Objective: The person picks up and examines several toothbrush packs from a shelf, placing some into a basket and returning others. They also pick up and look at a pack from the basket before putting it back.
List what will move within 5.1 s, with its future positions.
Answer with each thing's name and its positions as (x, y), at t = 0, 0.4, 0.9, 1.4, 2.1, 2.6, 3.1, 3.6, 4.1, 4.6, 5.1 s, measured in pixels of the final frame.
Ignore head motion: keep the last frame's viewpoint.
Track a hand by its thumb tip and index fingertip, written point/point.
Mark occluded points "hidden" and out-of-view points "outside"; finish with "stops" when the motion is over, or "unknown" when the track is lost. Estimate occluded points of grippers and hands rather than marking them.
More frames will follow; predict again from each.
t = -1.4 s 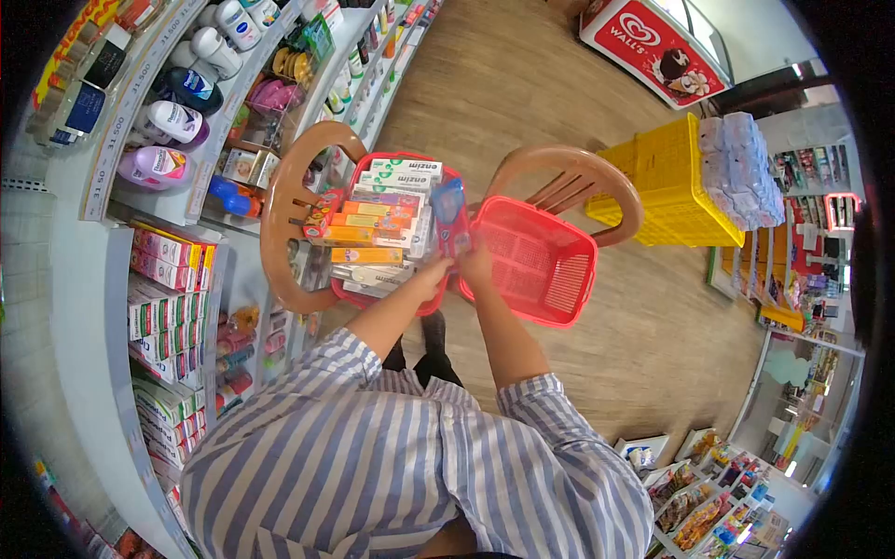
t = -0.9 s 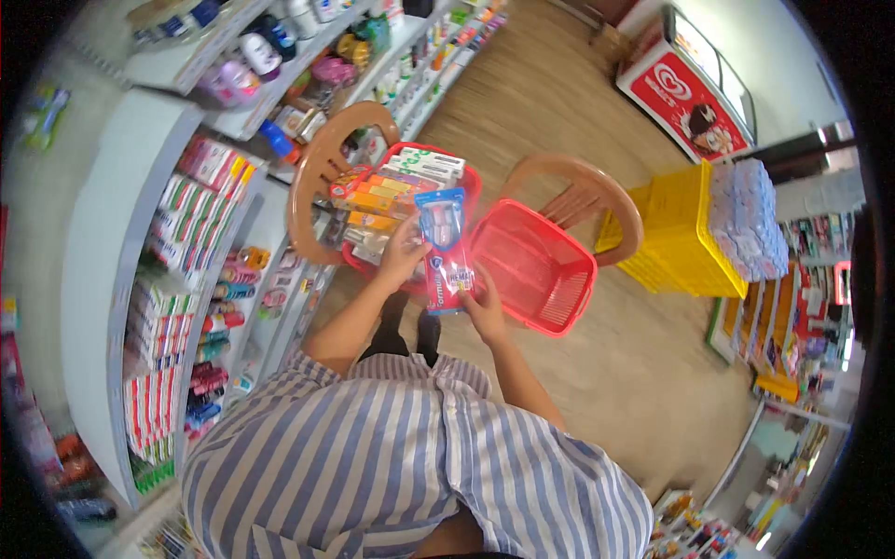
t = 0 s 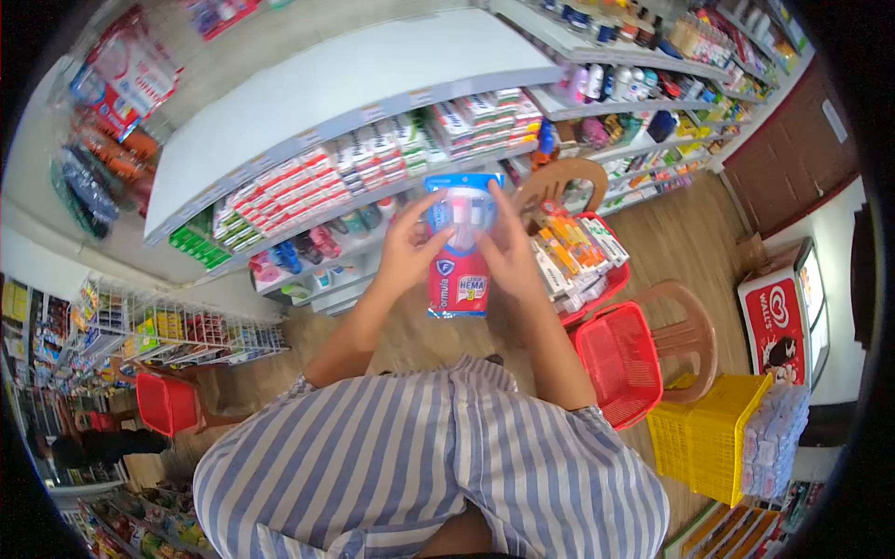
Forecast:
blue and red Formula toothbrush pack: (460, 246) (258, 263) (121, 219) (116, 156) (98, 119) (90, 116) (99, 110) (105, 103) (112, 114) stops
left hand: (451, 230)/(444, 192) (245, 254)/(219, 217) (106, 215)/(79, 196) (94, 151)/(73, 138) (80, 118)/(64, 107) (72, 117)/(57, 104) (82, 111)/(66, 98) (119, 138)/(104, 121) (136, 181)/(131, 163) (135, 238)/(138, 225) (433, 289)/(443, 287)
right hand: (478, 227)/(492, 182) (266, 245)/(261, 194) (110, 202)/(96, 163) (104, 136)/(91, 110) (86, 108)/(77, 86) (78, 105)/(73, 80) (89, 96)/(83, 72) (117, 115)/(107, 91) (145, 148)/(134, 119) (307, 191)/(314, 173) (495, 339)/(499, 326)

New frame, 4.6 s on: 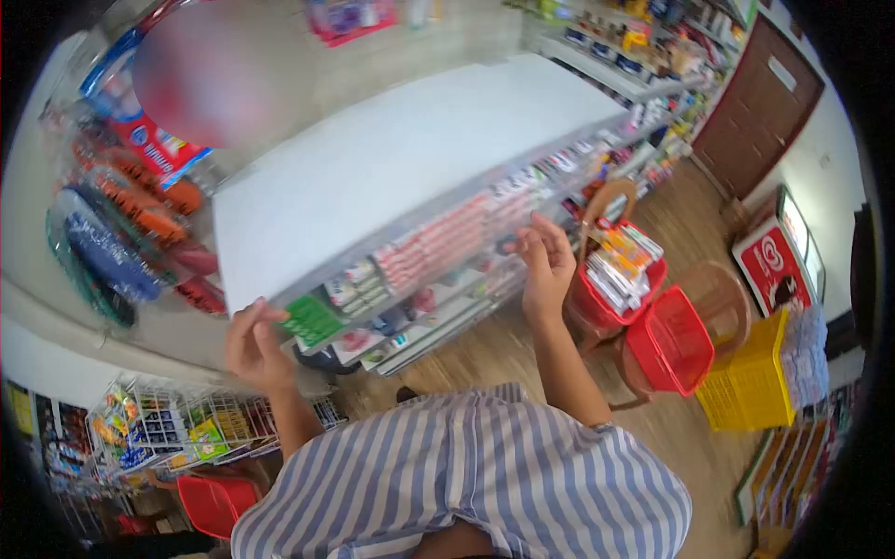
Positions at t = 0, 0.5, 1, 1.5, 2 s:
left hand: (260, 316)/(257, 296) (598, 305)/(599, 303) (611, 302)/(611, 305) (615, 274)/(614, 277) (611, 251)/(608, 254)
right hand: (534, 231)/(532, 212) (646, 331)/(644, 321) (650, 336)/(648, 331) (617, 277)/(611, 276) (627, 252)/(622, 253)

